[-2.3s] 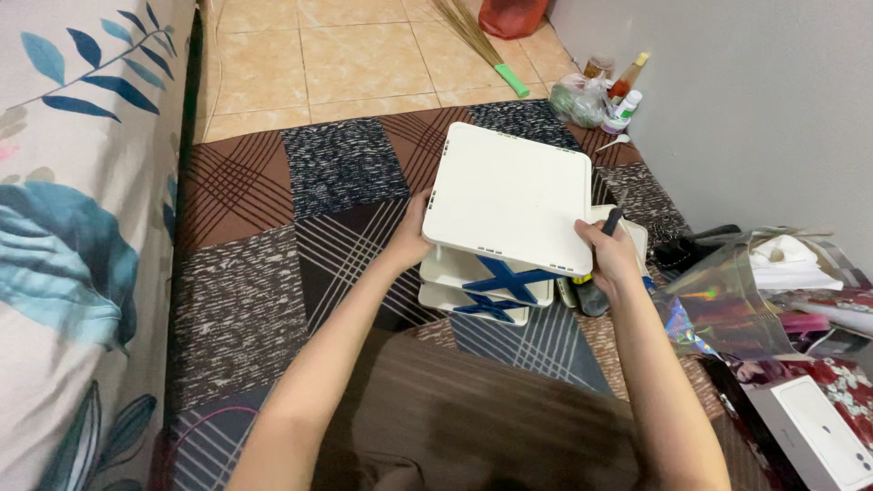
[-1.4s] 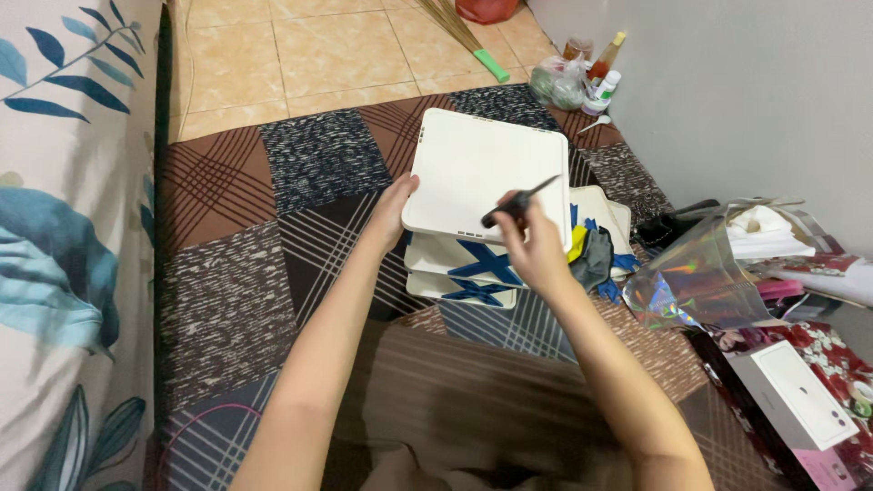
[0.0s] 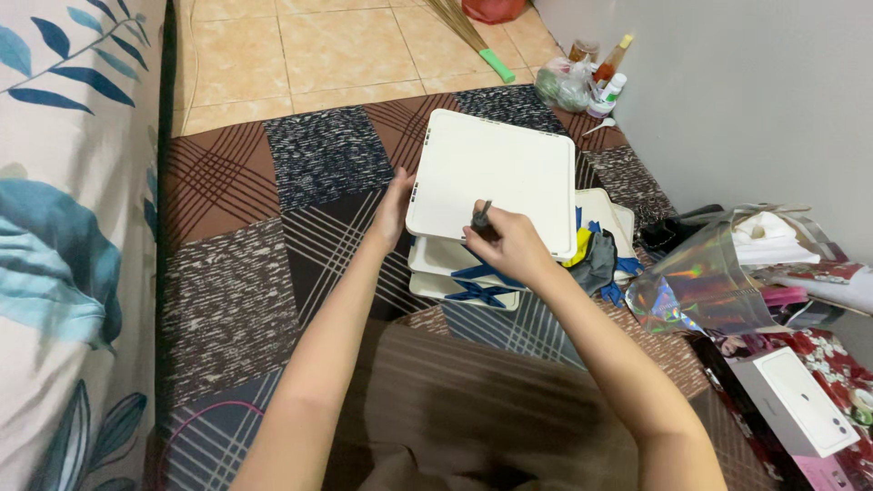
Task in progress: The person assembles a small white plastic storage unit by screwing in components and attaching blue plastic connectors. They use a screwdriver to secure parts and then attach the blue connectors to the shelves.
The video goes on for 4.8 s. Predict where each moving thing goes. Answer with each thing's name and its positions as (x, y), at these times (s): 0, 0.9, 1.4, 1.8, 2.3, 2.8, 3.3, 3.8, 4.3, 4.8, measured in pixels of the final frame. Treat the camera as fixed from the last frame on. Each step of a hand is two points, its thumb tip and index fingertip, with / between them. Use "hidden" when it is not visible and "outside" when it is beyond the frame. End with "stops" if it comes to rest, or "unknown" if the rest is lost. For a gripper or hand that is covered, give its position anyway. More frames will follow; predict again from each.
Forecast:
white plastic tiered storage rack: (488, 199) (491, 198) (493, 198) (492, 201) (492, 201) (493, 196) (492, 195) (500, 194) (478, 174) (475, 166)
black-handled screwdriver: (482, 218) (479, 211) (476, 216) (522, 182) (502, 201) (515, 192) (517, 213) (597, 198) (578, 139) (475, 177)
left hand: (401, 171)/(431, 173) (421, 184)/(431, 173) (420, 184)/(431, 176) (420, 173)/(402, 151) (508, 175)/(503, 168) (428, 181)/(420, 160) (429, 190)/(427, 167) (434, 193)/(439, 183) (480, 220)/(436, 192) (476, 218)/(436, 187)
right hand: (469, 227)/(482, 226) (467, 221)/(484, 220) (465, 223)/(482, 222) (495, 195)/(503, 209) (484, 222)/(502, 215) (479, 213)/(478, 209) (496, 220)/(501, 214) (593, 199)/(579, 220) (580, 125)/(574, 140) (461, 181)/(471, 173)

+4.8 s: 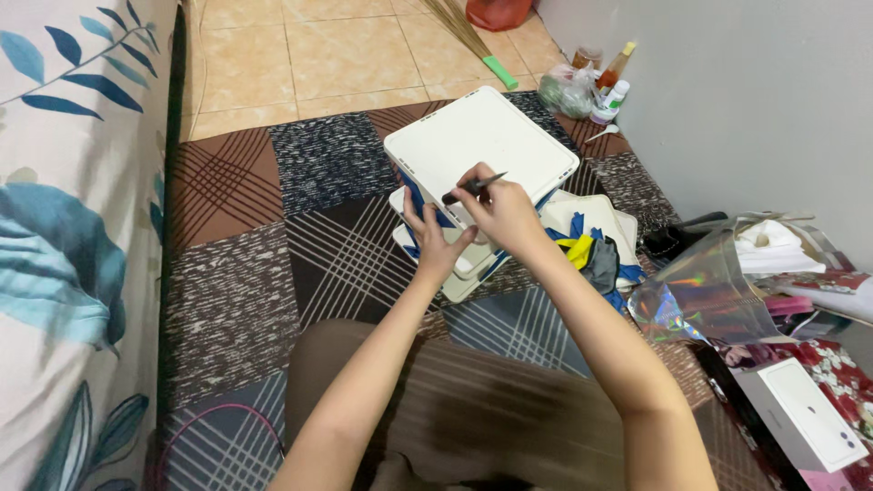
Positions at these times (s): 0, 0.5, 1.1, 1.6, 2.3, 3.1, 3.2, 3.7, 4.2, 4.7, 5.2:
black-handled screwdriver: (473, 188) (489, 163) (473, 169) (458, 180) (469, 191) (555, 208) (554, 200) (452, 161) (412, 192) (418, 192) (476, 170)
left hand: (476, 228)/(437, 198) (476, 228)/(433, 201) (477, 229)/(433, 201) (478, 229)/(434, 201) (478, 229)/(431, 196) (427, 185)/(409, 177) (444, 199)/(420, 191) (444, 217)/(443, 216) (446, 218)/(448, 216) (449, 217)/(451, 225) (397, 167)/(390, 155)
right hand: (459, 192)/(469, 185) (455, 174)/(466, 178) (448, 174)/(460, 177) (441, 183)/(457, 183) (449, 192)/(461, 194) (552, 195)/(543, 196) (547, 189)/(548, 193) (433, 168)/(443, 163) (400, 197)/(412, 186) (405, 197)/(417, 179) (461, 170)/(468, 178)

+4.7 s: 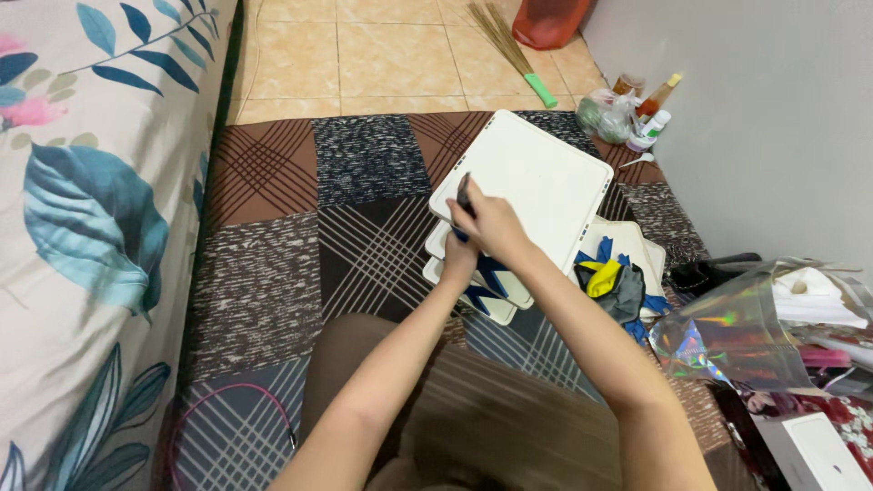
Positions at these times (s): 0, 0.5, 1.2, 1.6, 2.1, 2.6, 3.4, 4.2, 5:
white plastic tiered storage rack: (516, 207) (517, 207) (521, 209) (520, 208) (524, 211) (526, 218) stops
black-handled screwdriver: (462, 200) (521, 185) (492, 202) (473, 208) (595, 236) (601, 175) (495, 147) (479, 161) (506, 147)
left hand: (484, 229)/(484, 236) (442, 173)/(435, 161) (454, 180)/(457, 166) (452, 181)/(456, 168) (453, 180)/(455, 184) (472, 221)/(489, 222) (474, 228)/(485, 235) (475, 228)/(484, 239) (488, 244)/(496, 237)
right hand: (449, 204)/(463, 187) (507, 184)/(513, 193) (473, 201)/(487, 206) (461, 222)/(474, 207) (593, 223)/(589, 232) (586, 171)/(594, 177) (482, 145)/(495, 144) (463, 166)/(482, 147) (493, 144)/(504, 146)

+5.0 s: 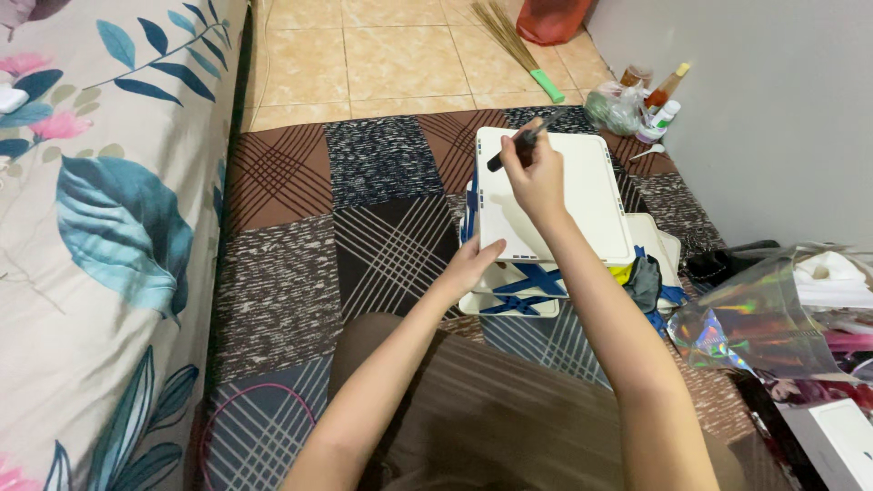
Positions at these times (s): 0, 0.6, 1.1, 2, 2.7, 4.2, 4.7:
white plastic tiered storage rack: (546, 213) (549, 214) (552, 210) (546, 221) (530, 227) (530, 217) (530, 219)
black-handled screwdriver: (520, 143) (495, 171) (507, 172) (653, 221) (552, 145) (460, 155) (468, 144)
left hand: (504, 240)/(511, 233) (505, 245)/(512, 239) (508, 242)/(512, 249) (500, 197)/(471, 185) (438, 208)/(461, 225) (440, 213)/(457, 239) (439, 213)/(456, 235)
right hand: (506, 140)/(518, 142) (480, 176)/(490, 170) (490, 178)/(499, 181) (619, 223)/(640, 219) (534, 150)/(532, 143) (446, 155)/(455, 146) (438, 162)/(449, 159)

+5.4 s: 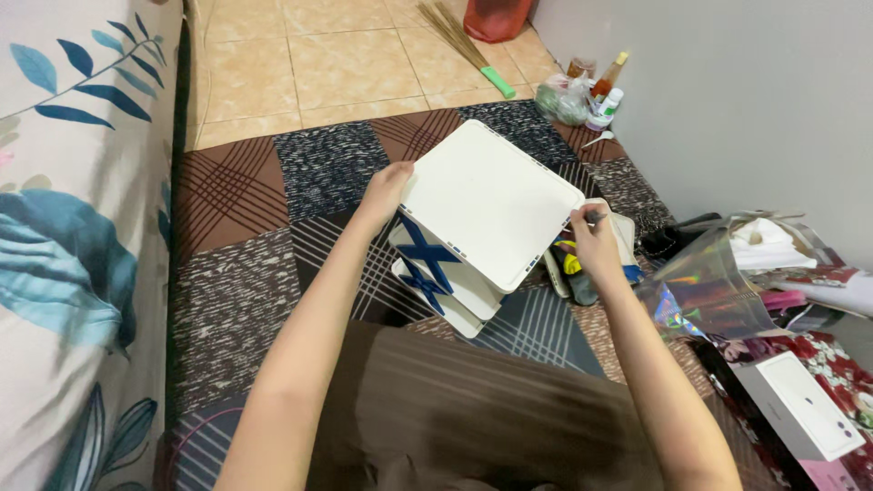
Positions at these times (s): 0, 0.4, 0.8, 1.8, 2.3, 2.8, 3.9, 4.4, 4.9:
white plastic tiered storage rack: (486, 220) (486, 214) (493, 224) (498, 225) (495, 223) (491, 226) (496, 231) stops
black-handled screwdriver: (593, 217) (554, 136) (526, 147) (417, 162) (429, 161) (415, 168) (485, 126) (486, 137) (491, 128)
left hand: (409, 163)/(414, 167) (442, 244)/(430, 232) (417, 229)/(405, 225) (404, 195)/(418, 187) (404, 196)/(420, 191) (398, 196)/(415, 190) (406, 205)/(421, 201) stops
right hand: (574, 212)/(580, 214) (528, 155)/(543, 143) (516, 135)/(522, 130) (409, 173)/(420, 162) (416, 168)/(423, 159) (400, 171)/(409, 165) (457, 133)/(464, 130) (466, 132)/(474, 131) (473, 126)/(476, 137)

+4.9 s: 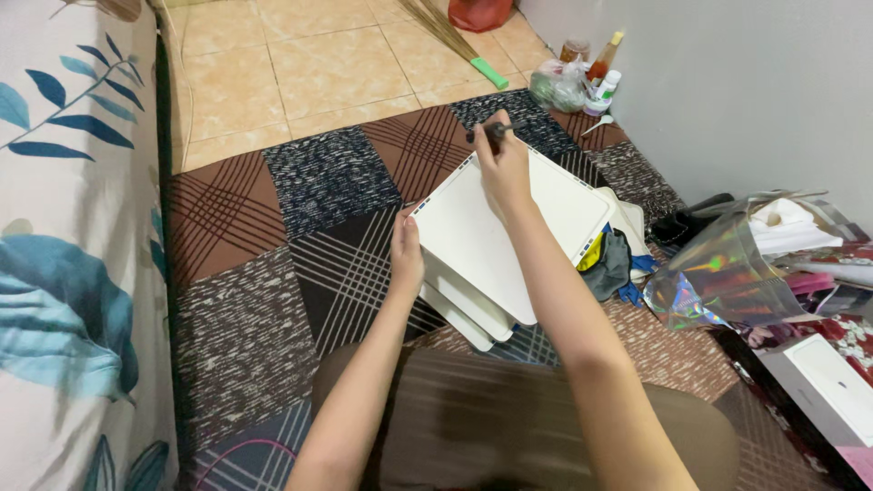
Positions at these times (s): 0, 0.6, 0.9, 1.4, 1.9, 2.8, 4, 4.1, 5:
white plastic tiered storage rack: (506, 232) (488, 231) (495, 231) (498, 178) (486, 143) (472, 179) (458, 174) stops
black-handled screwdriver: (494, 131) (596, 115) (628, 218) (600, 126) (581, 141) (540, 121) hidden hidden hidden
grey and yellow cloth: (606, 261) (606, 261) (606, 261) (606, 261) (606, 261) (606, 261) (633, 229) (636, 232) (815, 180)
blue X-shaped plastic connector: hidden hidden hidden hidden hidden hidden (594, 227) (594, 227) (614, 219)
left hand: (410, 215)/(426, 208) (409, 210)/(418, 195) (435, 179)/(431, 176) (420, 147)/(441, 144) (411, 171)/(401, 146) (418, 181)/(404, 157) (572, 278)/(572, 275) (576, 274)/(574, 270) (597, 249)/(588, 236)
right hand: (474, 131)/(478, 141) (582, 110)/(576, 105) (603, 210)/(615, 220) (572, 138)/(597, 118) (566, 123)/(592, 114) (528, 130)/(544, 119) (590, 257)/(614, 236) (621, 235)/(634, 229) (790, 203)/(794, 200)

